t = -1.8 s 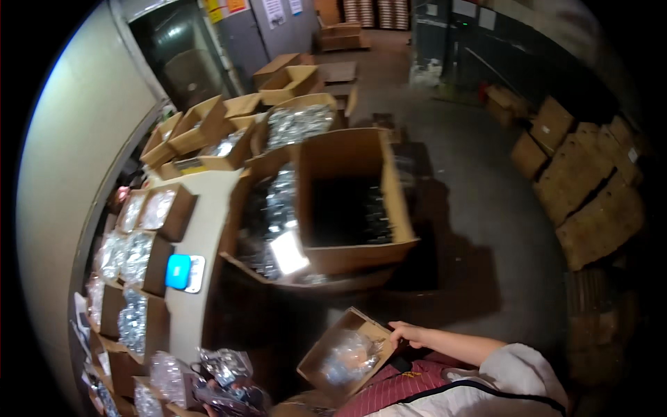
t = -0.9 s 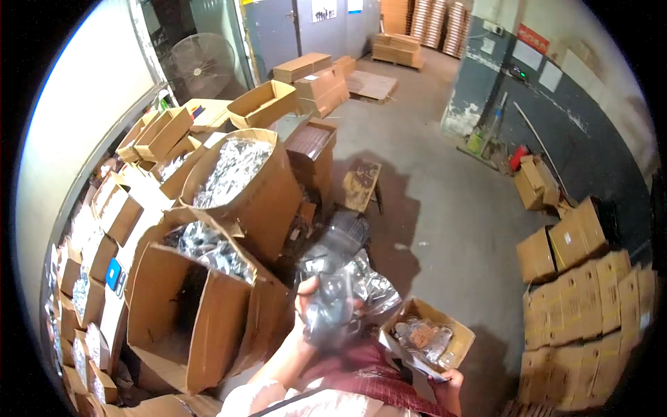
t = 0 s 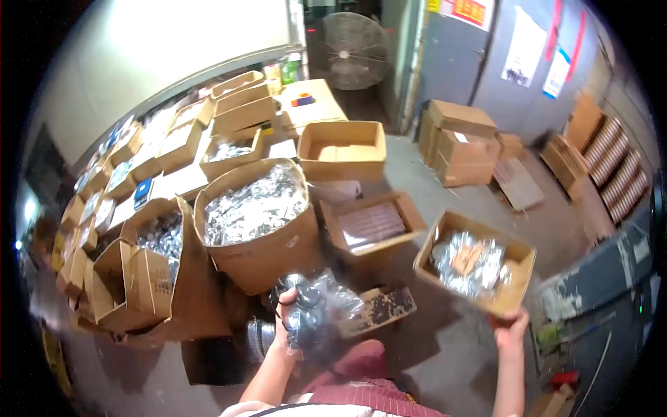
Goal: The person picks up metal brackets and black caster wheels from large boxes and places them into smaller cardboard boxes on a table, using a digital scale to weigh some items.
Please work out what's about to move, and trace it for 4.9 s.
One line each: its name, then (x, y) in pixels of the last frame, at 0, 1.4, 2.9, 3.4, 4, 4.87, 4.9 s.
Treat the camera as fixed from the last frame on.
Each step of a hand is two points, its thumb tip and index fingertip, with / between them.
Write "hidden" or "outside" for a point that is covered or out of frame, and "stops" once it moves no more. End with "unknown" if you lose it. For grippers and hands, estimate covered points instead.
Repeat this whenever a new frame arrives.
small white-sided cardboard box: (475, 264) (382, 101) (463, 192) (471, 214) (387, 319) outside outside
bagged black caster wheels: (313, 310) (311, 130) (265, 125) (223, 136) hidden hidden hidden
bunch of bagged silver and copper-colored hardware: (470, 264) (341, 132) hidden hidden hidden hidden hidden
open brown cardboard box: (342, 149) (342, 149) (260, 126) (222, 143) stops
left hand: (290, 290)/(308, 291) (294, 116)/(306, 118) (264, 140)/(269, 142) (236, 148)/(233, 152) unknown
right hand: (511, 311)/(504, 295) (404, 117)/(416, 91) (494, 204)/(497, 199) (504, 228)/(504, 225) (440, 324)/(429, 321) outside outside

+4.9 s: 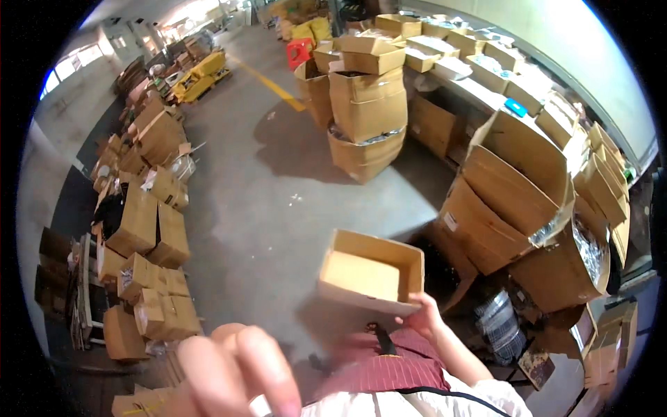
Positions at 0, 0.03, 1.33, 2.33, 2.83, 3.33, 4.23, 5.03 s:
small white-sided cardboard box: (372, 272) (367, 266) (474, 92) (519, 97) stops
bunch of small clear hardware bags: hidden hidden hidden hidden hidden hidden (430, 20) (446, 28)
left hand: outside outside (363, 38)/(364, 42) (449, 31)/(450, 34) (441, 23)/(443, 26) (423, 22)/(425, 23) (430, 17)/(432, 20) (454, 26)/(454, 29)
right hand: (418, 298)/(408, 297) (411, 285)/(399, 285) (483, 86)/(487, 96) (535, 88)/(532, 90) (476, 18)/(475, 19) outside/(458, 4) (467, 31)/(468, 34) (476, 45)/(476, 45)

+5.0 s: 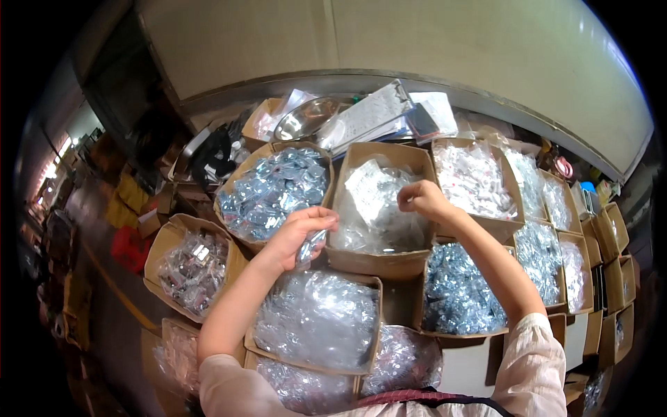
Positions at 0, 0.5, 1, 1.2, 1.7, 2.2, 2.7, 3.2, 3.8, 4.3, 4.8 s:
bunch of small clear hardware bags: (311, 247) (378, 251) (335, 238) (369, 246) (474, 278) (486, 309) (523, 295) (527, 296) (534, 262) (534, 256) (522, 263)
left hand: (332, 218)/(335, 219) (403, 226)/(385, 209) (323, 201)/(329, 201) (362, 215)/(367, 213) (462, 270)/(471, 246) (474, 299)/(473, 289) (515, 285)/(514, 278) (522, 283)/(519, 279) (528, 257)/(524, 249) (529, 245)/(524, 238) (518, 250)/(517, 247)
right hand: (404, 208)/(401, 205) (426, 182)/(427, 180) (442, 173)/(450, 155) (451, 201)/(448, 188) (494, 210)/(481, 198) (517, 204)/(514, 201) (520, 213)/(515, 211) (513, 205)/(512, 200) (539, 223)/(535, 224) (543, 201)/(540, 210) (552, 230)/(551, 227)

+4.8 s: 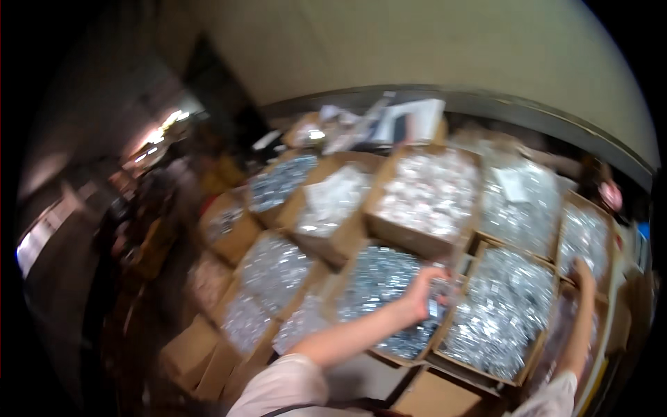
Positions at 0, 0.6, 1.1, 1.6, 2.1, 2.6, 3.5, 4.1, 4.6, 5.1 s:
bunch of small clear hardware bags: (440, 294) (414, 319) (448, 367) (430, 373) (438, 394) (452, 405) (443, 407) stops
clear bag of bluish metal parts: hidden hidden hidden hidden hidden hidden (453, 362) (450, 395) (447, 402) hidden
left hand: (449, 278)/(457, 276) (417, 301)/(422, 298) (470, 360)/(472, 360) (446, 367)/(447, 367) (451, 398)/(449, 395) (435, 406)/(451, 396) (431, 371)/(452, 354) (385, 370)/(398, 349) (309, 345)/(306, 340) (293, 327)/(293, 325)
right hand: (579, 278)/(581, 274) (588, 256)/(589, 251) (500, 354)/(500, 337) (570, 348)/(571, 348) (570, 372)/(566, 372) (509, 331)/(514, 323) (480, 393)/(487, 371) (455, 412)/(457, 399) outside outside/(526, 402)

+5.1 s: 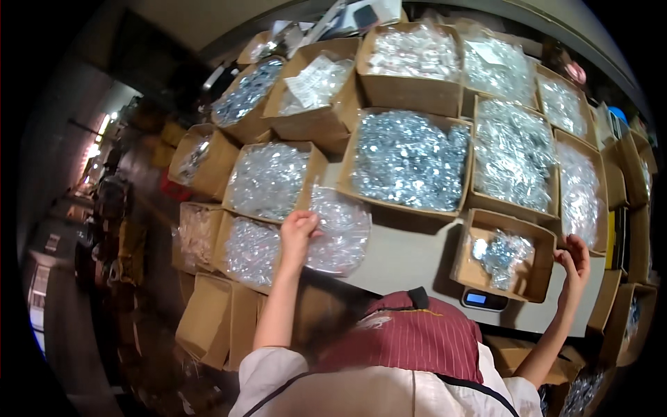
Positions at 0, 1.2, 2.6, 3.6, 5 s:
small clear bag of fittings: hidden hidden hidden (192, 160) (464, 238)
left hand: (314, 218)/(312, 216) (277, 189)/(272, 182) (211, 227)/(205, 225) (198, 141)/(196, 151) (465, 216)/(464, 218)
right hand: (565, 252)/(570, 236) (491, 240)/(493, 222) (480, 208)/(486, 193) (514, 252)/(523, 242) (510, 300)/(511, 289)

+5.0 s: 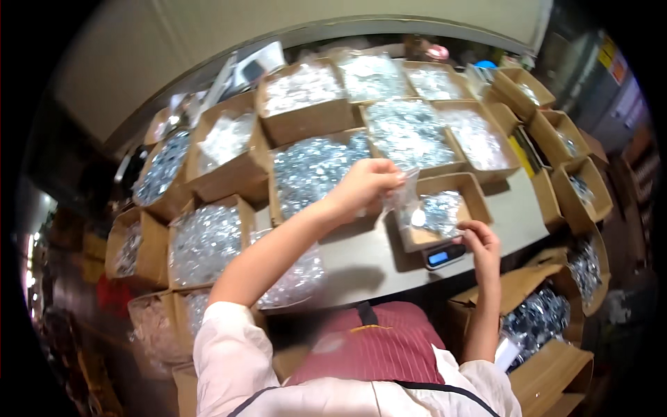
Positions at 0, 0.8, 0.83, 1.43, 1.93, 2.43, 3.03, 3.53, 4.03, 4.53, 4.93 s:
small white-sided cardboard box: (442, 212) (442, 212) (442, 212) (442, 212) (442, 212) (442, 212) (442, 213) (420, 150) (421, 196) (434, 113) (392, 134)
open brown cardboard box: (211, 411) (211, 411) (211, 411) (211, 411) (211, 411) (211, 411) outside (311, 329) (392, 267) (397, 253) (392, 254)
bunch of small clear hardware bags: (438, 214) (438, 214) (438, 214) (438, 214) (438, 214) (438, 214) (446, 217) (441, 166) (402, 254) (413, 261) (406, 262)
left hand: (397, 178)/(397, 183) (153, 214)/(153, 210) (150, 222)/(149, 220) (139, 212)/(139, 209) (103, 306)/(102, 300) outside outside (275, 413)/(242, 381) (336, 323)/(319, 280) (357, 324)/(336, 283) (353, 326)/(338, 288)
right hand: (468, 232)/(464, 225) (491, 250)/(490, 243) (487, 244)/(487, 237) (514, 285)/(518, 277) (531, 258)/(533, 248) (495, 201)/(489, 206) (489, 218)/(476, 216) (509, 187)/(483, 172) (491, 217)/(492, 145) (492, 122)/(473, 125) (454, 148)/(438, 158)

